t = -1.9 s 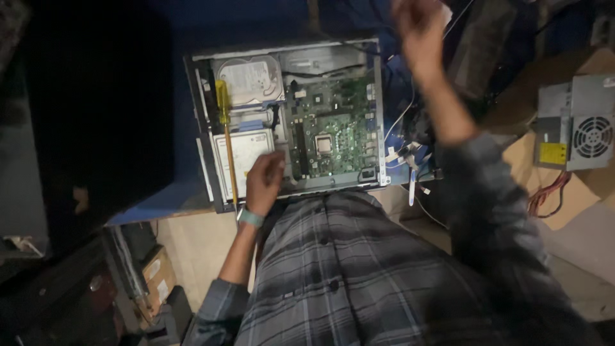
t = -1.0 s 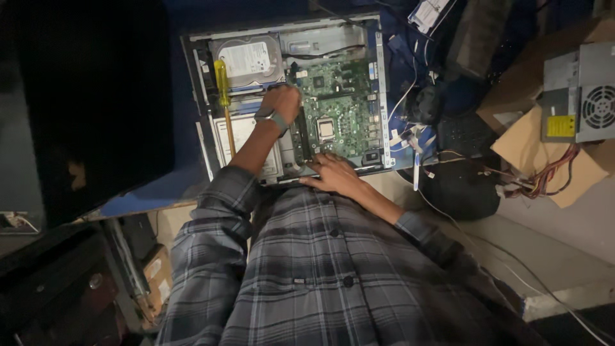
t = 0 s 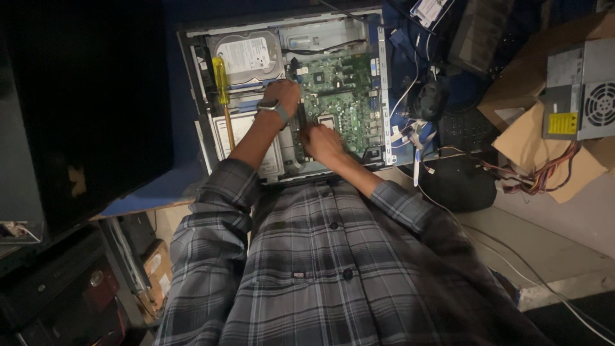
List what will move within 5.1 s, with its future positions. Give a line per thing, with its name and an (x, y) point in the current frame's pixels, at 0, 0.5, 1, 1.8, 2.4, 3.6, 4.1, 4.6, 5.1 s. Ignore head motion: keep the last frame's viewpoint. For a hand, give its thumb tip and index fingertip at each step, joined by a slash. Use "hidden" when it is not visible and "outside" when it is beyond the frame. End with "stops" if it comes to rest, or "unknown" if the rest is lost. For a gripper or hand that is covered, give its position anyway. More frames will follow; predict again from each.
green RAM stick: (304, 126) (305, 129) (306, 130) (309, 134) (310, 136) (316, 140) (317, 140) (342, 137) (359, 135)
left hand: (294, 91)/(293, 90) (297, 99)/(297, 99) (298, 100)/(298, 100) (301, 109)/(298, 109) (314, 192)/(311, 176) (328, 199)/(308, 180) (329, 198)/(309, 178) (329, 199)/(320, 181) (324, 200)/(315, 181)
right hand: (297, 133)/(302, 131) (298, 133)/(305, 129) (296, 135)/(302, 129) (298, 139)/(302, 134) (301, 139)/(305, 135) (306, 141)/(311, 140) (308, 142)/(313, 139) (334, 136)/(335, 139) (353, 134)/(356, 127)

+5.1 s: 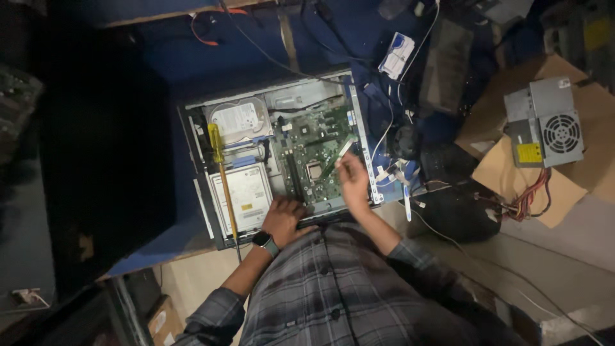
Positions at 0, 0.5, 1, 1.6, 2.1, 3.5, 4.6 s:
green RAM stick: (337, 160) outside outside hidden hidden hidden hidden
left hand: (315, 229)/(305, 211) (312, 228)/(305, 210) (311, 229)/(307, 210) (317, 217)/(312, 202) (285, 182)/(287, 174) (296, 160)/(282, 154) (283, 194)/(282, 188)
right hand: (336, 162)/(338, 155) outside outside (352, 190)/(355, 181) (325, 187)/(325, 184) (315, 190)/(313, 180) (348, 178)/(354, 159)

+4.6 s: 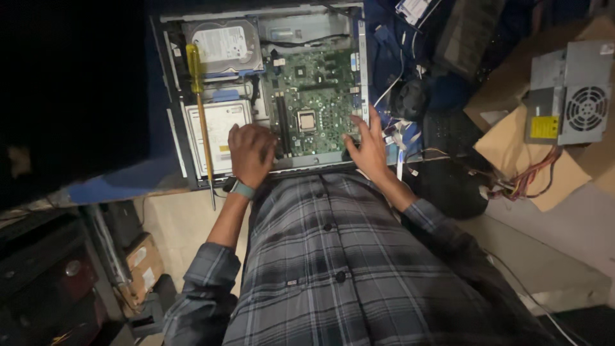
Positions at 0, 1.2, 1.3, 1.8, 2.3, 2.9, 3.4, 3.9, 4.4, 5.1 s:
short blue cable with white connectors: (274, 57) (274, 57) (274, 57) (274, 57) (274, 57) (274, 57) (274, 57) (274, 57) (274, 57) (289, 69)
left hand: (273, 143)/(273, 137) (275, 141)/(273, 136) (275, 142)/(275, 138) (245, 126)/(247, 125) (232, 118)/(235, 115) (241, 123)/(243, 120) (267, 152)/(268, 148) (271, 162)/(268, 164) (284, 133)/(282, 127) (286, 70)/(288, 61)
right hand: (345, 136)/(354, 116) (343, 131)/(348, 118) (344, 131)/(349, 118) (345, 133)/(351, 121) (347, 134)/(353, 122) (344, 136)/(350, 124) (345, 138)/(349, 126) (347, 140)/(351, 127) stops

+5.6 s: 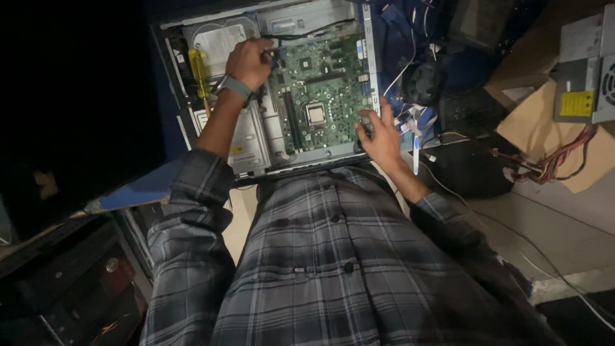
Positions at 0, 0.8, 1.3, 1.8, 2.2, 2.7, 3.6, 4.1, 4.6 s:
short blue cable with white connectors: (273, 55) (285, 69) (298, 56) (309, 60) hidden hidden hidden hidden hidden
left hand: (266, 54)/(272, 41) (292, 104)/(295, 88) (307, 121)/(320, 92) (321, 121)/(326, 97) (327, 124)/(327, 115) (358, 103)/(322, 68) (359, 97)/(323, 65) (358, 94)/(325, 65) (360, 91)/(325, 63)
right hand: (357, 125)/(362, 114) (355, 114)/(360, 97) (291, 56)/(297, 45) (309, 56)/(308, 54) (308, 50)/(315, 46) (306, 53)/(321, 54) (312, 63)/(325, 61) (311, 67)/(324, 63) (306, 67)/(316, 61)

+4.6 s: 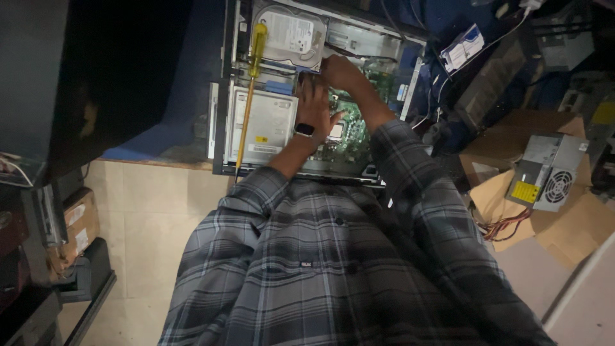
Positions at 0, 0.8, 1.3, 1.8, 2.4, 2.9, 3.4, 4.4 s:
short blue cable with white connectors: hidden hidden hidden (345, 107) (323, 126) (376, 108) (400, 140) hidden
left hand: (345, 112)/(324, 75) (346, 112)/(322, 76) (344, 108)/(328, 69) (336, 132)/(333, 125) (319, 140)/(316, 131) (318, 141)/(321, 120) (292, 133)/(292, 120) (242, 107)/(233, 85)
right hand: (308, 71)/(317, 69) (318, 60)/(327, 67) (345, 71)/(346, 74) (366, 87)/(353, 86) (321, 131)/(321, 117) (371, 115)/(381, 106) (397, 137)/(402, 130) (343, 128)/(356, 111)

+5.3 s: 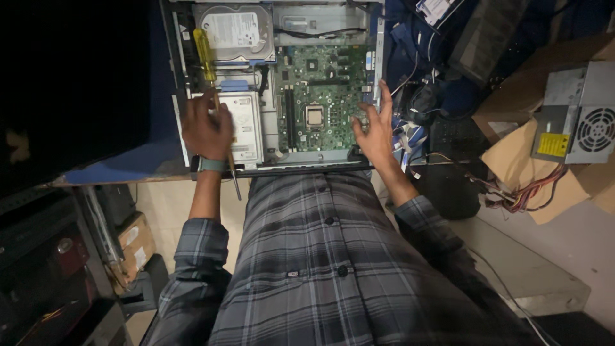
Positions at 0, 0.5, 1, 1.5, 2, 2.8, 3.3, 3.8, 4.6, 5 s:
yellow-handled screwdriver: (214, 93) (214, 92) (213, 88) (207, 90) (376, 117) (365, 89) (365, 88) (365, 85) (365, 84) (358, 56)
left hand: (223, 106)/(214, 90) (224, 105)/(211, 85) (217, 102)/(208, 85) (208, 101)/(199, 81) (332, 147)/(358, 123) (274, 122)/(282, 115) (267, 120)/(274, 114) (267, 118)/(272, 111) (265, 117)/(270, 109) (264, 110)/(270, 103)
right hand: (354, 119)/(359, 106) (354, 117)/(359, 104) (354, 116)/(359, 104) (356, 117)/(361, 100) (402, 104)/(395, 96) (383, 105)/(391, 97) (382, 105)/(389, 95) (380, 101)/(388, 92) (378, 98)/(385, 90) (366, 60)/(368, 53)

